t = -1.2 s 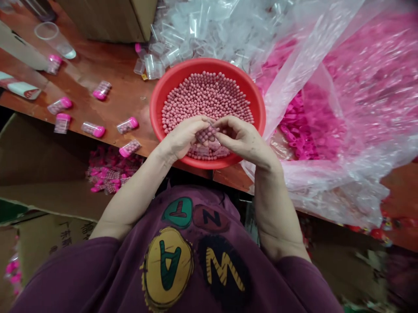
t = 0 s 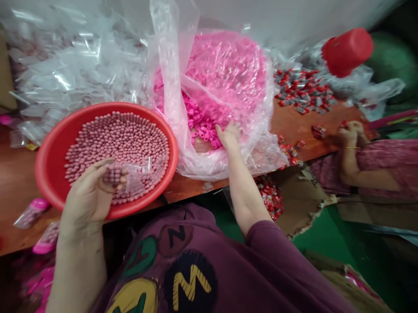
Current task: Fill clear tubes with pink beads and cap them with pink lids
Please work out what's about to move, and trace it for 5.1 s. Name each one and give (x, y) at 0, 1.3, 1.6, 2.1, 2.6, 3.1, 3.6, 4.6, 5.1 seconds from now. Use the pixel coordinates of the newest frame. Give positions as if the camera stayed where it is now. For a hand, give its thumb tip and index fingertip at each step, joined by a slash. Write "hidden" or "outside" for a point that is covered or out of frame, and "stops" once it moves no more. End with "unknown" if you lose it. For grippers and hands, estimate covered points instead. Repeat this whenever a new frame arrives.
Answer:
clear bead tube: (114, 177) (138, 155) (121, 164) (134, 164) (132, 157) (136, 160) (136, 159) (65, 195) (17, 220)
pink lid: hidden (150, 146) (132, 157) (134, 155) (133, 148) (136, 153) (139, 150) (67, 185) (20, 207)
left hand: (112, 166)/(114, 160) (133, 165)/(123, 155) (125, 165)/(114, 164) (127, 163)/(132, 160) (118, 160)/(122, 159) (123, 162)/(122, 163) (122, 162)/(123, 164) unknown
right hand: (217, 125)/(226, 121) (144, 141)/(148, 127) (130, 168)/(119, 164) (122, 160)/(112, 155) (121, 157)/(110, 155) (123, 165)/(110, 163) (123, 158)/(126, 150) (136, 153)/(133, 151) (131, 164)/(121, 149)

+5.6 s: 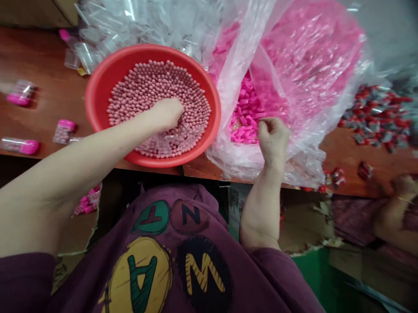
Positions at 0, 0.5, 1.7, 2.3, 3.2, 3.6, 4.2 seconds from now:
clear bead tube: (178, 120) (182, 105) (171, 122) (170, 123) (166, 121) (163, 121) (162, 120)
left hand: (171, 119)/(176, 117) (187, 115)/(188, 112) (171, 120)/(170, 118) (169, 118)/(171, 118) (162, 117)/(167, 111) (167, 113)/(165, 116) (165, 112)/(165, 111)
right hand: (258, 122)/(254, 120) (231, 117)/(233, 111) (169, 114)/(169, 110) (177, 120)/(168, 110) (173, 113)/(167, 105) (167, 119)/(156, 113) (163, 125)/(159, 106)

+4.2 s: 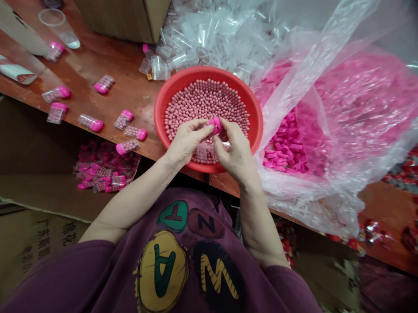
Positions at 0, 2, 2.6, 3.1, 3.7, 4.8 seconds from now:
clear bead tube: (208, 130) (133, 112) stops
pink lid: (215, 125) hidden (143, 112) stops
clear bead tube: hidden hidden (225, 124) (212, 133) (211, 137) (211, 139)
pink lid: hidden hidden (303, 148) (223, 122) (224, 125) (230, 129)

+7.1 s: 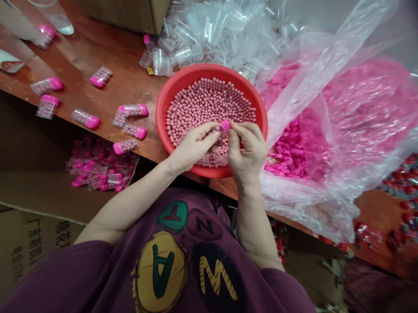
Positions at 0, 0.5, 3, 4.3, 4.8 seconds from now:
clear bead tube: (217, 133) (212, 132) (120, 113) stops
pink lid: (225, 125) (219, 125) (109, 113) stops
left hand: (224, 132)/(227, 133) (222, 125)/(223, 128) (196, 140)/(195, 144) (182, 123)/(183, 131) (215, 151)/(216, 151)

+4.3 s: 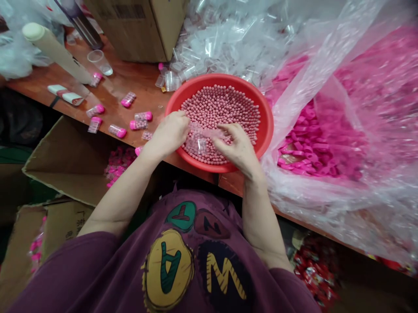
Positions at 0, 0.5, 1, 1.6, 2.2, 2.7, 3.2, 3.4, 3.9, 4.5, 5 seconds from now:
clear bead tube: hidden (216, 140) (224, 127) (229, 124) (216, 137) (216, 135) (218, 135) (217, 133) (217, 136) stops
pink lid: hidden hidden hidden (296, 134) (221, 126) (222, 123) (222, 125) (221, 123) (223, 129) (226, 128) (223, 132)
left hand: (187, 127)/(188, 134) (217, 148)/(219, 149) (218, 127)/(220, 126) (232, 129)/(237, 120) (224, 134)/(225, 134) (225, 133)/(227, 130) (225, 132)/(224, 132) (226, 132)/(224, 132) (227, 131)/(226, 132) (226, 130)/(224, 135) (229, 139)/(229, 130)
right hand: (214, 133)/(218, 126) (222, 141)/(216, 139) unknown

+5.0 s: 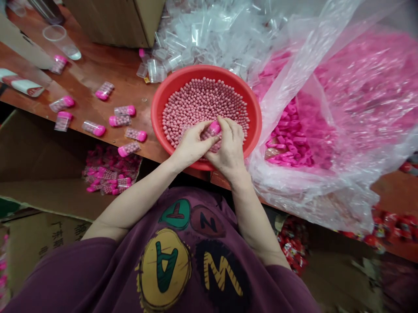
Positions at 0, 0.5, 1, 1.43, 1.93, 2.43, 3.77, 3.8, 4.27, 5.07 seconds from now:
clear bead tube: (208, 135) (211, 136) (212, 141) (138, 97) (146, 123) (138, 121) stops
pink lid: (214, 128) (217, 128) (217, 132) (137, 83) (148, 111) (141, 112) stops
clear bead tube: hidden hidden hidden hidden hidden (192, 133) (210, 133) (212, 133) (231, 125) (214, 135)
pink lid: hidden hidden hidden hidden hidden hidden hidden hidden (266, 147) (217, 119)
left hand: (221, 136)/(221, 125) (219, 130)/(220, 138) (220, 132)/(219, 140) (142, 87)/(145, 88) (134, 104)/(143, 115) (184, 125)/(190, 128) (209, 134)/(210, 130) (212, 135)/(212, 131) (237, 126)/(236, 126) (217, 130)/(220, 127)
right hand: (206, 145)/(215, 117) (203, 145)/(214, 119) (202, 142)/(214, 125) (218, 131)/(225, 112) (209, 131)/(210, 133) (198, 140)/(197, 138) (301, 153)/(294, 145) (294, 153)/(287, 147) (264, 147)/(263, 145) (232, 125)/(225, 121)

